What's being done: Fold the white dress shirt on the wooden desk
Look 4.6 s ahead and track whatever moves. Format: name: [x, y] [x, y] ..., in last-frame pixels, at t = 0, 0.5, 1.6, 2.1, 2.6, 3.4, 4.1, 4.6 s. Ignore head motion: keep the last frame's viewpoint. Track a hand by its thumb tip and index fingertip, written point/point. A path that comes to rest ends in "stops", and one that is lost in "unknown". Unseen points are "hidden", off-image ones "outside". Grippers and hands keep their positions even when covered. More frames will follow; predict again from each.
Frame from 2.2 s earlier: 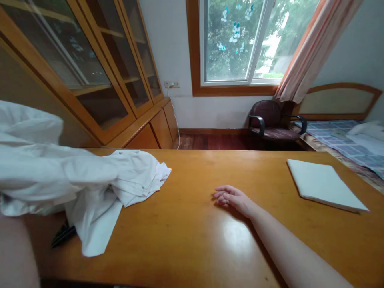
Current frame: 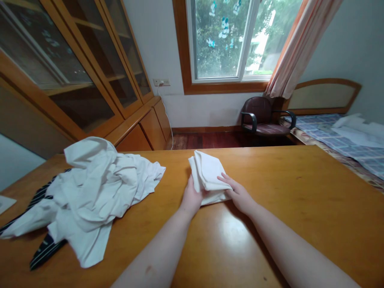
white dress shirt: [209, 176] [220, 168] [221, 176] [217, 185] [215, 182] [223, 207] [213, 202] [217, 207]
left hand: [209, 188]/[197, 170] [201, 187]/[200, 178] [185, 176]/[187, 175] [204, 189]/[199, 173] [189, 179]/[189, 171] [203, 188]/[204, 190] [193, 179]/[188, 172] [203, 187]/[205, 183]
right hand: [224, 187]/[219, 178] [235, 178]/[240, 166] [224, 190]/[227, 173] [227, 187]/[227, 195] [242, 172]/[236, 180] [226, 192]/[227, 189] [232, 185]/[230, 182] [220, 194]/[221, 192]

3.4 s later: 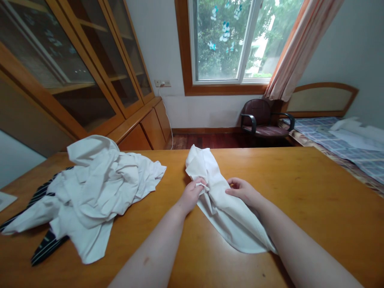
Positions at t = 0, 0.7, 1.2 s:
white dress shirt: [223, 204] [214, 199] [218, 204]
left hand: [203, 187]/[205, 189] [194, 178]/[189, 171] [204, 186]/[206, 182]
right hand: [226, 192]/[227, 189] [232, 184]/[230, 182] [220, 193]/[221, 192]

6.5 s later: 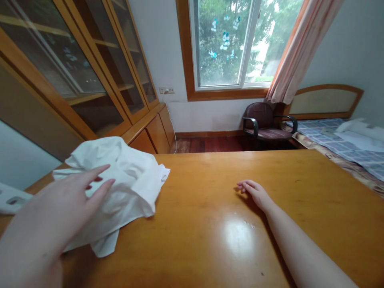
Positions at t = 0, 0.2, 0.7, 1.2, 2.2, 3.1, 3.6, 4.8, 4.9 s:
white dress shirt: [117, 182] [124, 193] [122, 194] [112, 196] [106, 195] stops
crumpled white garment: [105, 242] [55, 212] [55, 209] [49, 209] stops
left hand: [116, 180]/[110, 165] [138, 167]/[126, 156] [132, 174]/[120, 165] [124, 172]/[110, 165] [202, 172]/[204, 169] [211, 176]/[197, 163] stops
right hand: [243, 184]/[239, 186] [244, 183]/[240, 186] [245, 182]/[241, 185] [243, 183]/[241, 186] [235, 174]/[237, 167] [224, 175]/[234, 160] [222, 174]/[234, 161] unknown

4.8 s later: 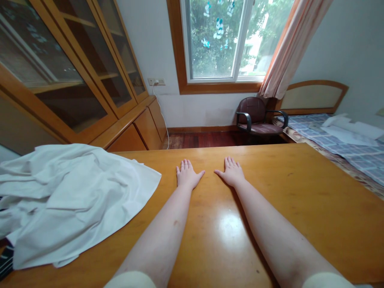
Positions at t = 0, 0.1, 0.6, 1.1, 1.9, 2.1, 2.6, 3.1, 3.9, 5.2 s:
white dress shirt: [81, 200] [81, 200] [81, 200] [81, 200] [81, 200] [82, 197] [90, 186] [106, 183] [117, 177] [181, 182]
left hand: [204, 171]/[188, 160] [204, 171]/[188, 160] [203, 171]/[189, 160] [188, 169]/[188, 167] [104, 174]/[64, 173] [94, 183]/[75, 179] [111, 177]/[109, 176] [164, 176]/[165, 173] [133, 173]/[136, 163] [167, 183]/[160, 174]

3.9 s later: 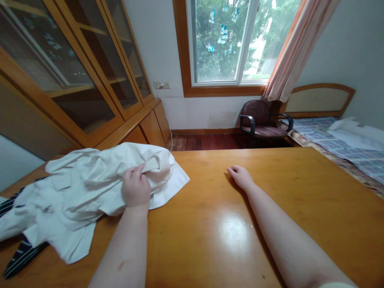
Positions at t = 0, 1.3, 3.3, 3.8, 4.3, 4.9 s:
white dress shirt: [126, 178] [186, 183] [176, 189] [182, 175] [185, 173] [191, 173]
left hand: [141, 174]/[143, 164] [172, 184]/[165, 175] unknown
right hand: [228, 169]/[234, 176] [228, 167]/[233, 174] [218, 172]/[217, 175] [237, 162]/[233, 165] [234, 165]/[232, 158] [219, 179]/[213, 176]

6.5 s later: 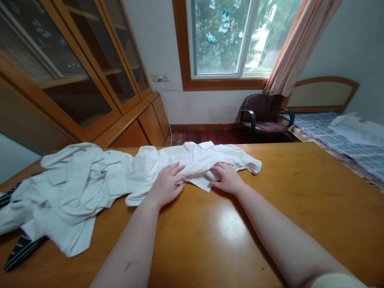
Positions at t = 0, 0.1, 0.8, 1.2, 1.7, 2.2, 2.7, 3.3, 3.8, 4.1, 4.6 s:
white dress shirt: [189, 163] [190, 164] [192, 166] [190, 165] [191, 167] [194, 166] [195, 170] [198, 170] [197, 170] [197, 170] [198, 165]
left hand: [182, 183]/[185, 181] [178, 178]/[184, 175] [168, 174]/[175, 166] [170, 176]/[175, 168] [169, 176]/[173, 167] [171, 176]/[175, 169] [187, 193]/[190, 190] [180, 182]/[175, 170] [177, 178]/[173, 165] [194, 187]/[198, 185] [193, 195]/[202, 190]
right hand: [212, 180]/[211, 173] [217, 174]/[211, 172] [238, 159]/[238, 157] [218, 172]/[217, 165] [236, 161]/[233, 162] [286, 153]/[296, 150] [226, 168]/[232, 156] [238, 167]/[239, 157] [238, 164]/[241, 158] [231, 169]/[232, 173] [228, 185]/[226, 174]

